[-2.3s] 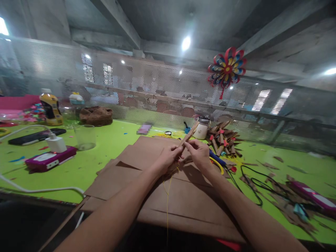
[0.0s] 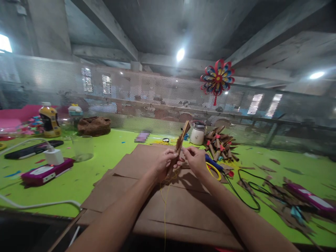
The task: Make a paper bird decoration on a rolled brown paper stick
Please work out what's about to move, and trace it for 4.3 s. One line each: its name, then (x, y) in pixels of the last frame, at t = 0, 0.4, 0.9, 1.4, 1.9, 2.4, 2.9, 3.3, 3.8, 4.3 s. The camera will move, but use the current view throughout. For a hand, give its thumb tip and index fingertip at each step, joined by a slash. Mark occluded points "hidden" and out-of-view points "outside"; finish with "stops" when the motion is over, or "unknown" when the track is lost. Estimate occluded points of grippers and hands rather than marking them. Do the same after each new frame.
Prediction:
rolled brown paper bird body with yellow string: (180, 143) (181, 143) (178, 143) (181, 148) (184, 147) (184, 150) (184, 151) (183, 151) stops
left hand: (179, 155)/(177, 154) (180, 156)/(175, 153) (178, 154)/(175, 153) (178, 153)/(182, 156) (182, 157)/(178, 152) (183, 160)/(179, 155) stops
right hand: (184, 148)/(184, 155) (183, 147)/(186, 150) (187, 146)/(187, 151) (185, 146)/(186, 154) (190, 144)/(190, 142) (188, 148)/(184, 140) (189, 148)/(184, 142) (188, 148)/(184, 142) (189, 149)/(183, 142) (185, 153)/(180, 153)

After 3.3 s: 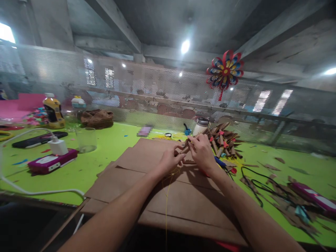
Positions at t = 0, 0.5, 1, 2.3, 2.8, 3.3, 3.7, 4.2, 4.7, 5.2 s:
rolled brown paper bird body with yellow string: (186, 146) (185, 146) (184, 147) (184, 149) (183, 147) (180, 136) (175, 135) (170, 135) (172, 132) (180, 136)
left hand: (186, 155)/(184, 150) (186, 156)/(185, 150) (184, 155)/(184, 150) (182, 156)/(179, 149) (182, 154)/(179, 149) (180, 147)/(178, 146) (176, 143)/(173, 144) (172, 141)/(170, 143) (172, 143)/(167, 141) (173, 147)/(171, 144)
right hand: (191, 143)/(187, 137) (191, 144)/(186, 137) (187, 148)/(182, 148) (186, 150)/(184, 152) (189, 148)/(182, 148) (196, 143)/(191, 141) (192, 149)/(187, 149) (194, 149)/(191, 151) (194, 148)/(191, 150) (197, 142)/(193, 134)

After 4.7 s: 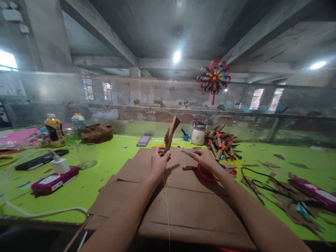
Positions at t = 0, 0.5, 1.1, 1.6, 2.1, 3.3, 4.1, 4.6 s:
rolled brown paper bird body with yellow string: (170, 140) (178, 143) (182, 148) (185, 152) (184, 152) (184, 150) (179, 147) (185, 149)
left hand: (171, 151)/(166, 150) (173, 155)/(170, 152) (176, 158)/(175, 154) (178, 160)/(178, 156) (179, 160)/(178, 155) (179, 160)/(178, 156) (180, 156)/(177, 156) (185, 159)/(181, 154)
right hand: (193, 154)/(191, 156) (193, 148)/(190, 140) (186, 156)/(180, 150) (186, 154)/(184, 152) (186, 153)/(183, 152) (185, 154)/(182, 145) (188, 149)/(188, 154) (188, 145)/(190, 152)

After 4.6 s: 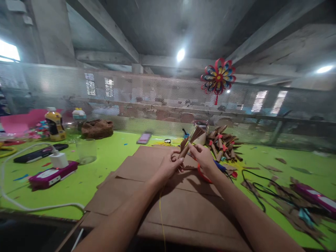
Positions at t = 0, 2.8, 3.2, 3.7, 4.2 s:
rolled brown paper bird body with yellow string: (186, 148) (169, 143) stops
blue hot glue gun: (220, 167) (210, 143) (194, 142) (190, 145) (190, 145)
left hand: (185, 158)/(181, 154) (169, 148)/(171, 151) (169, 149)/(173, 153) stops
right hand: (189, 145)/(190, 151) (207, 149)/(208, 151) (195, 150)/(191, 151) (193, 151)/(192, 155) (194, 151)/(194, 155)

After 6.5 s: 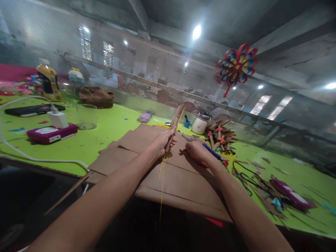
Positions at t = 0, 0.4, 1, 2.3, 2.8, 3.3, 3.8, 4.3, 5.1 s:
rolled brown paper bird body with yellow string: (174, 129) (174, 132) (172, 125) (191, 129) stops
small brown paper wing: (183, 151) (182, 142) (184, 133) (202, 125) stops
left hand: (174, 130)/(175, 136) (179, 141)/(176, 140) (179, 138)/(177, 137) (190, 141)/(187, 142) (191, 142)/(189, 143) (191, 141)/(188, 143) (192, 140)/(189, 142) (190, 137)/(186, 143) (187, 138)/(184, 145)
right hand: (189, 149)/(187, 150) (187, 140)/(184, 143) (181, 138)/(181, 138) (198, 133)/(198, 133) (198, 133)/(198, 134) (196, 134)/(196, 135) (195, 134)/(196, 135) (192, 135)/(192, 136) (190, 135)/(190, 137)

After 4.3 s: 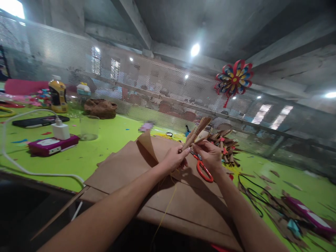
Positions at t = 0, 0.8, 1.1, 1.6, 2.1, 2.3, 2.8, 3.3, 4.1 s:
rolled brown paper bird body with yellow string: (191, 140) (191, 140) (191, 140) (190, 138) (190, 138) (189, 138) (182, 135) (182, 135) (189, 139)
small brown paper wing: (202, 137) (201, 137) (201, 137) (197, 137) (196, 139) (196, 139) (188, 135) (190, 135) hidden
left hand: (192, 149)/(188, 155) (189, 150)/(186, 157) (189, 150)/(186, 156) (187, 148)/(185, 154) (187, 149)/(185, 155) (187, 149)/(185, 155) (182, 146)/(180, 150) (181, 146)/(181, 149) (188, 151)/(186, 151)

